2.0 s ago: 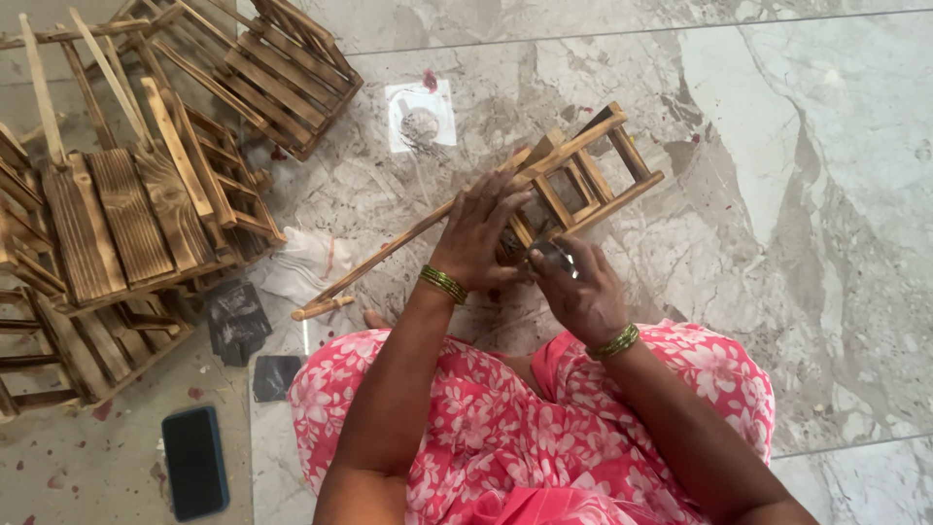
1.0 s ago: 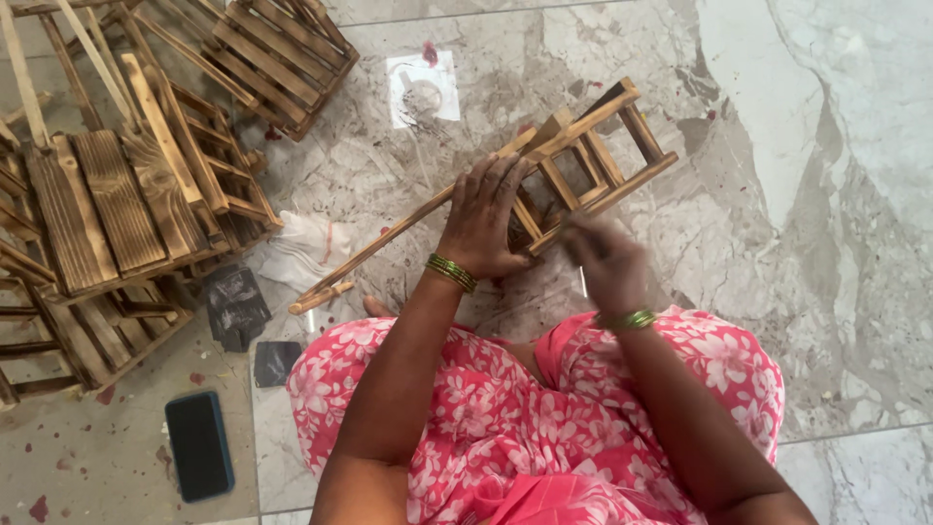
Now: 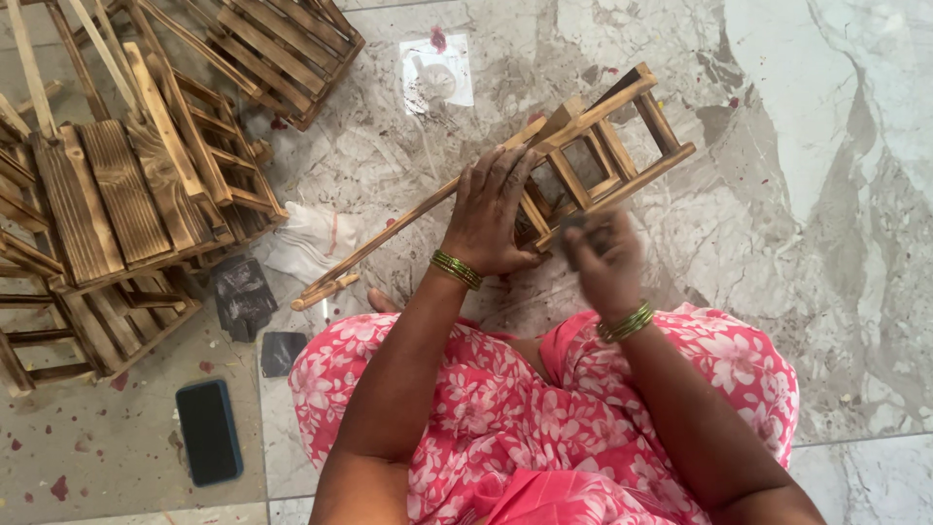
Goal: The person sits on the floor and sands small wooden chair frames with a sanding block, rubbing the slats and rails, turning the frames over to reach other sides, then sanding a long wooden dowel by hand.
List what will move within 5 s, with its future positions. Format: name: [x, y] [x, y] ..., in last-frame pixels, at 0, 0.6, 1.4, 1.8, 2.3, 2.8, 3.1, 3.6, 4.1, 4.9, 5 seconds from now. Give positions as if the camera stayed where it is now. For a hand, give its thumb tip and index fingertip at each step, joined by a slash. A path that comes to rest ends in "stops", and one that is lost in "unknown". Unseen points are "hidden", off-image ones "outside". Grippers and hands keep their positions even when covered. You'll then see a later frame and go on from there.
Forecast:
dark folded sandpaper pad: [573, 233] [581, 230] [593, 219] [594, 217] [562, 239] [552, 242] [567, 236] [554, 240] [579, 228] [587, 224] [595, 219]
right hand: [574, 232]/[587, 229] [578, 228]/[589, 228] [586, 218]/[602, 220] [588, 215]/[604, 220] [565, 235]/[577, 237] [561, 236]/[573, 239] [568, 228]/[580, 234] [564, 231]/[579, 233] [578, 224]/[592, 228] [581, 223]/[592, 231] [585, 221]/[599, 227]

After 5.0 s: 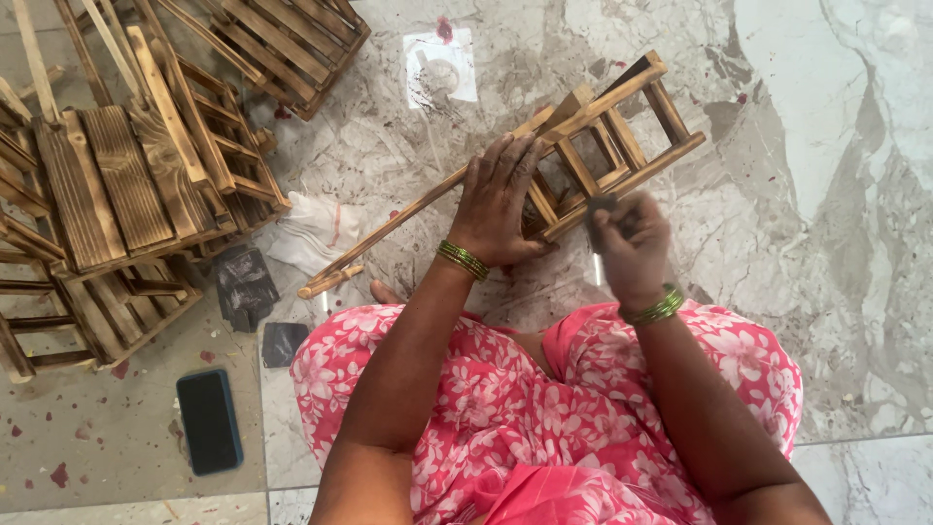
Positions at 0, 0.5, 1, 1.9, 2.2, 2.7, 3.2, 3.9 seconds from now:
dark folded sandpaper pad: [599, 214] [570, 237] [584, 224] [609, 212] [582, 226] [607, 208] [576, 229] [606, 210]
right hand: [589, 217]/[603, 223] [574, 229]/[588, 236] [583, 223]/[594, 229] [595, 217]/[609, 223] [580, 225]/[594, 231] [593, 212]/[608, 219] [579, 223]/[590, 226] [591, 213]/[603, 221]

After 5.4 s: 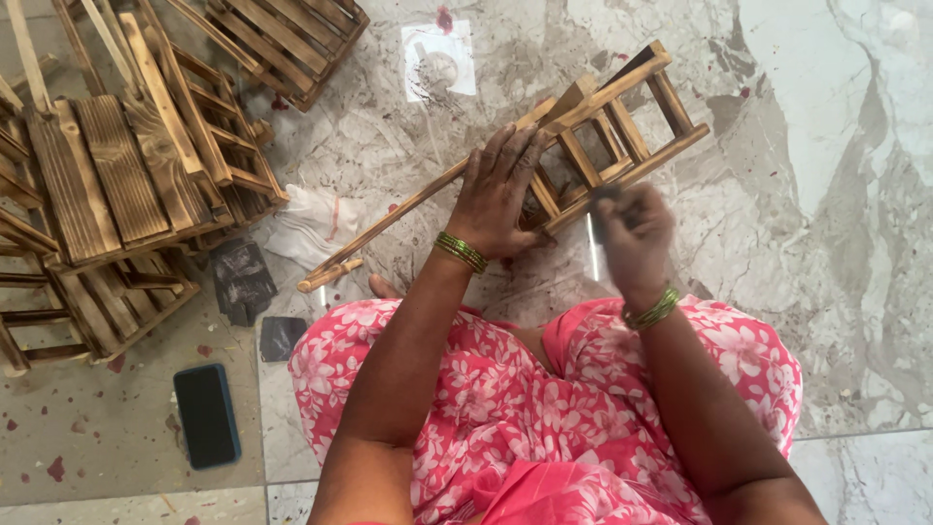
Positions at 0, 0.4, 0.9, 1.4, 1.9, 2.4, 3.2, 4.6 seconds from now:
dark folded sandpaper pad: [602, 204] [625, 185] [646, 172] [659, 167] [617, 193] [578, 220] [586, 216] [572, 226]
right hand: [598, 199]/[609, 209] [623, 186]/[634, 192] [646, 166]/[660, 174] [654, 163]/[670, 170] [616, 186]/[626, 194] [575, 217]/[586, 222] [581, 215]/[589, 218] [573, 223]/[583, 227]

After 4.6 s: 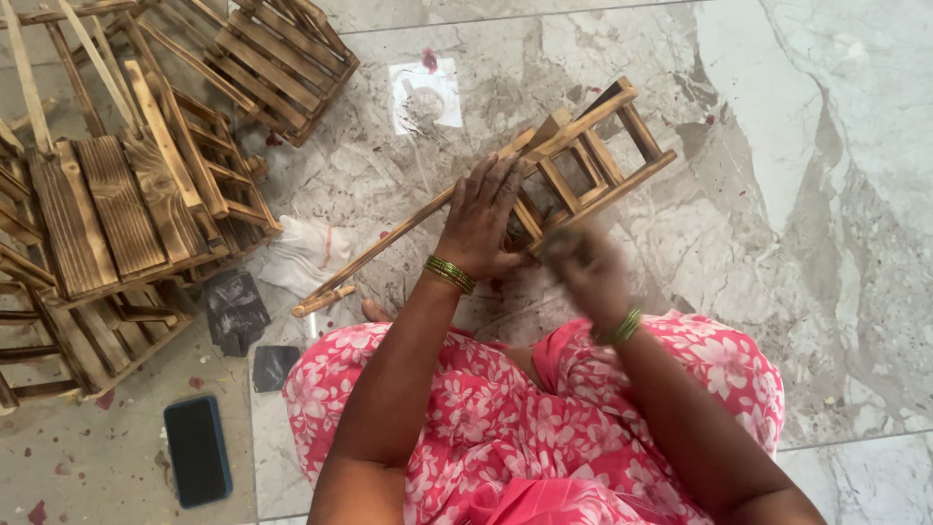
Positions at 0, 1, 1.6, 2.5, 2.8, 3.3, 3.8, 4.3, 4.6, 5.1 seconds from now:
small slatted wooden cart frame with T-handle: [570, 171] [541, 255] [562, 265] [563, 254] [564, 258] stops
dark folded sandpaper pad: [557, 248] [684, 194] [661, 190] [660, 176] [600, 192] [601, 200] [597, 202] [595, 201] [647, 184] [635, 188]
left hand: [528, 262]/[518, 162] [508, 205]/[507, 187] [512, 230]/[502, 199] [506, 212]/[500, 179] [499, 215]/[500, 193] [494, 213]/[502, 202] stops
right hand: [558, 245]/[568, 248] [681, 189]/[706, 171] [653, 184]/[673, 176] [654, 164]/[672, 139] [590, 176]/[593, 157] [595, 185]/[593, 171] [593, 186]/[587, 176] [595, 185]/[589, 171] [639, 168]/[634, 158] [632, 168]/[627, 159]

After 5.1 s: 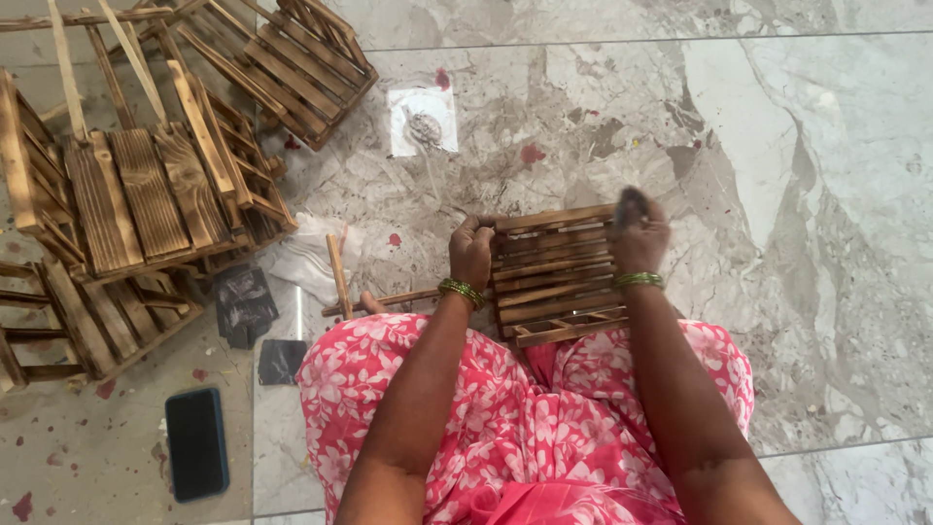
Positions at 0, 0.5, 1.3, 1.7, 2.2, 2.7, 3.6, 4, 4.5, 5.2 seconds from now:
dark folded sandpaper pad: [628, 206] [606, 212] [551, 218] [620, 203] [559, 211] [553, 214] [592, 218] [590, 206] [674, 202] [704, 212]
left hand: [490, 227]/[505, 217] [493, 226]/[508, 216] [499, 221]/[514, 215] [496, 213]/[517, 211] [495, 213]/[519, 210] [500, 212]/[520, 211] [508, 218]/[512, 218] [515, 222]/[512, 219] [498, 223]/[514, 218] [545, 330]/[549, 296]
right hand: [625, 187]/[620, 179] [604, 190]/[601, 177] [550, 198]/[545, 185] [614, 187]/[612, 176] [553, 198]/[549, 183] [548, 199]/[543, 190] [594, 207]/[585, 194] [586, 189]/[577, 185] [666, 192]/[662, 182] [710, 196]/[703, 198]

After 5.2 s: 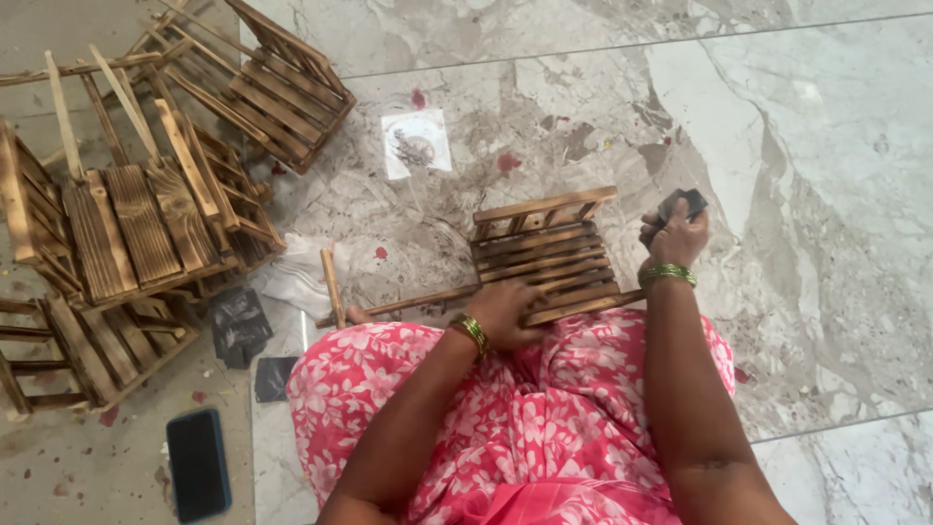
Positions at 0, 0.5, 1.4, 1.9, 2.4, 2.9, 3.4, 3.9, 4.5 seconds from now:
small slatted wooden cart frame with T-handle: [544, 262] [546, 245] [479, 219] [468, 206] [498, 219] [515, 222] [521, 222] stops
dark folded sandpaper pad: [682, 206] [648, 207] [571, 219] [523, 251] [520, 241] [517, 231] [521, 231] stops
left hand: [539, 333]/[540, 300] [507, 278]/[511, 279] [463, 227]/[438, 174] [499, 251]/[501, 204] [467, 218]/[444, 160] [484, 225]/[466, 169] [492, 225]/[471, 185] [504, 228]/[462, 165] [501, 220]/[457, 162]
right hand: [687, 190]/[681, 193] [653, 191]/[645, 193] [570, 208]/[562, 201] [519, 248]/[519, 239] [519, 228]/[518, 212] [519, 213]/[523, 206] [515, 231]/[528, 214] [523, 228]/[522, 208] [531, 216]/[524, 205]

